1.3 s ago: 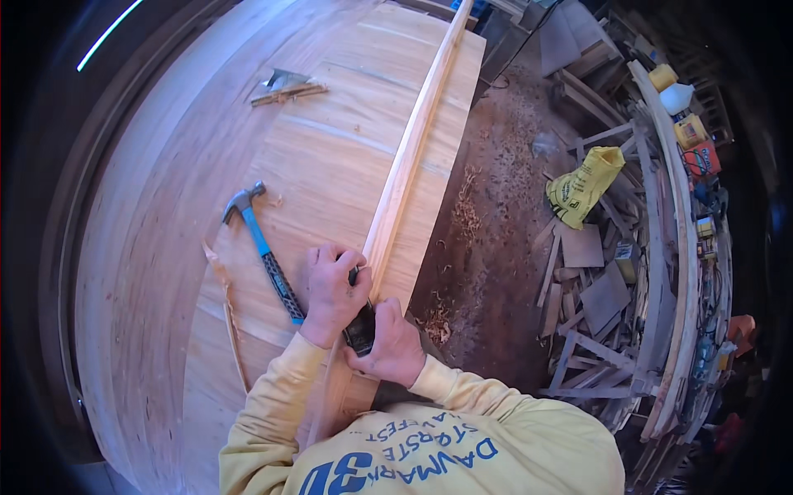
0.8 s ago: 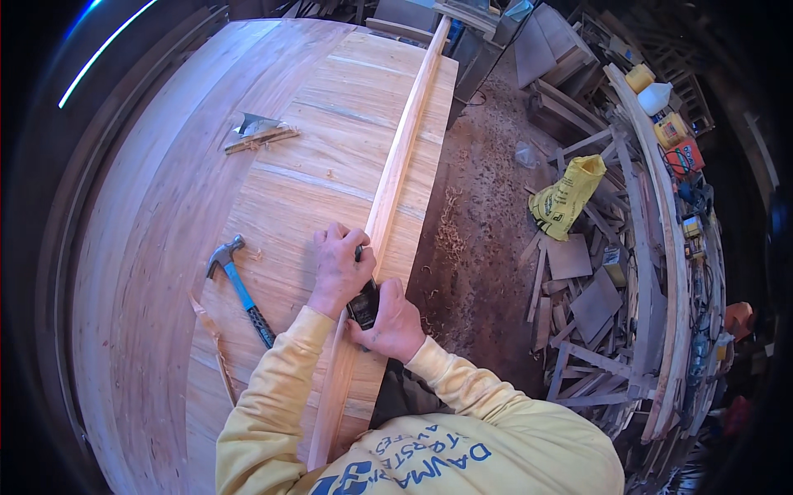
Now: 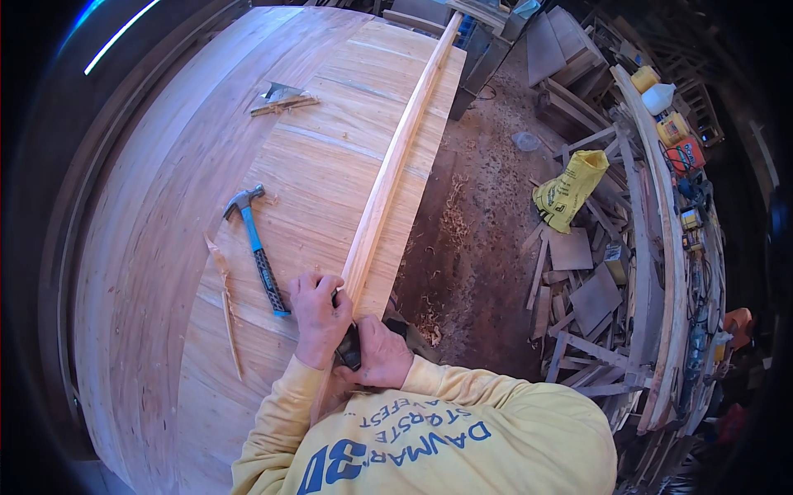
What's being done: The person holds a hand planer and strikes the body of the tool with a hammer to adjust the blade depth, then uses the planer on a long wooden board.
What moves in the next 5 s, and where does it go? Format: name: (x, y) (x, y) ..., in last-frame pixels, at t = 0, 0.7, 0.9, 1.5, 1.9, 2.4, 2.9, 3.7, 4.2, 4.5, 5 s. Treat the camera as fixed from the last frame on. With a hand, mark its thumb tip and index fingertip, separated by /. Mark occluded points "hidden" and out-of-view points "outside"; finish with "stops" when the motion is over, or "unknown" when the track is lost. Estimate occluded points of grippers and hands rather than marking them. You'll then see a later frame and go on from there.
black hand planer: (347, 340) (407, 257) (390, 260) (317, 192) (305, 209) stops
long narrow wooden board: (365, 241) (340, 315) (341, 321) (346, 346) (322, 394) (282, 373) (321, 308) (457, 280) (451, 304) (455, 334) (448, 327)
left hand: (333, 288)/(335, 279) (338, 345)/(318, 319) (335, 346)/(319, 324) (335, 362)/(327, 363) (348, 368)/(338, 362) (255, 409)/(214, 401) (394, 375)/(401, 361) (468, 342)/(472, 345) (454, 342)/(454, 342) (438, 417)/(438, 420) (444, 382)/(453, 376)
right hand: (342, 365)/(360, 328) (419, 262)/(410, 262) (401, 260)/(393, 261) (310, 209)/(330, 172) (366, 332)/(366, 298) (293, 367)/(330, 340) (230, 253)/(254, 267) (472, 332)/(465, 339) (459, 437)/(455, 439) (455, 397)/(446, 395) (446, 313)/(451, 300)

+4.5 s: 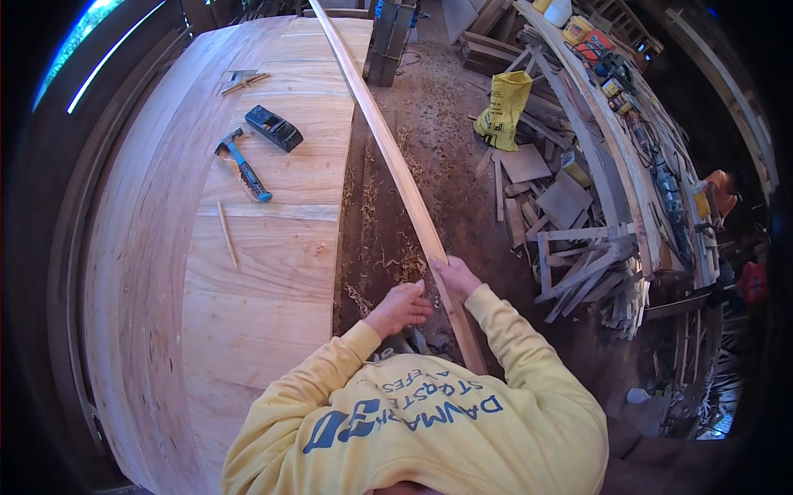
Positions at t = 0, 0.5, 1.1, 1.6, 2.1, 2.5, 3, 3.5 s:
long narrow wooden board: (411, 200) (407, 198) (403, 223) (303, 302) (305, 312) (306, 311) (308, 337) (305, 337)
left hand: (421, 279)/(426, 289) (413, 237)/(420, 232) (414, 245)/(416, 244) (324, 355)/(292, 335) (330, 465)/(305, 452) (332, 471)/(310, 461) (322, 481)/(309, 477) (325, 464)/(310, 458)
right hand: (431, 255)/(424, 262) (390, 169)/(397, 169) (399, 202)/(402, 204) (325, 271)/(335, 280) (314, 303)/(332, 285) (314, 329)/(328, 290) (297, 348)/(293, 325) (295, 318)/(286, 297)

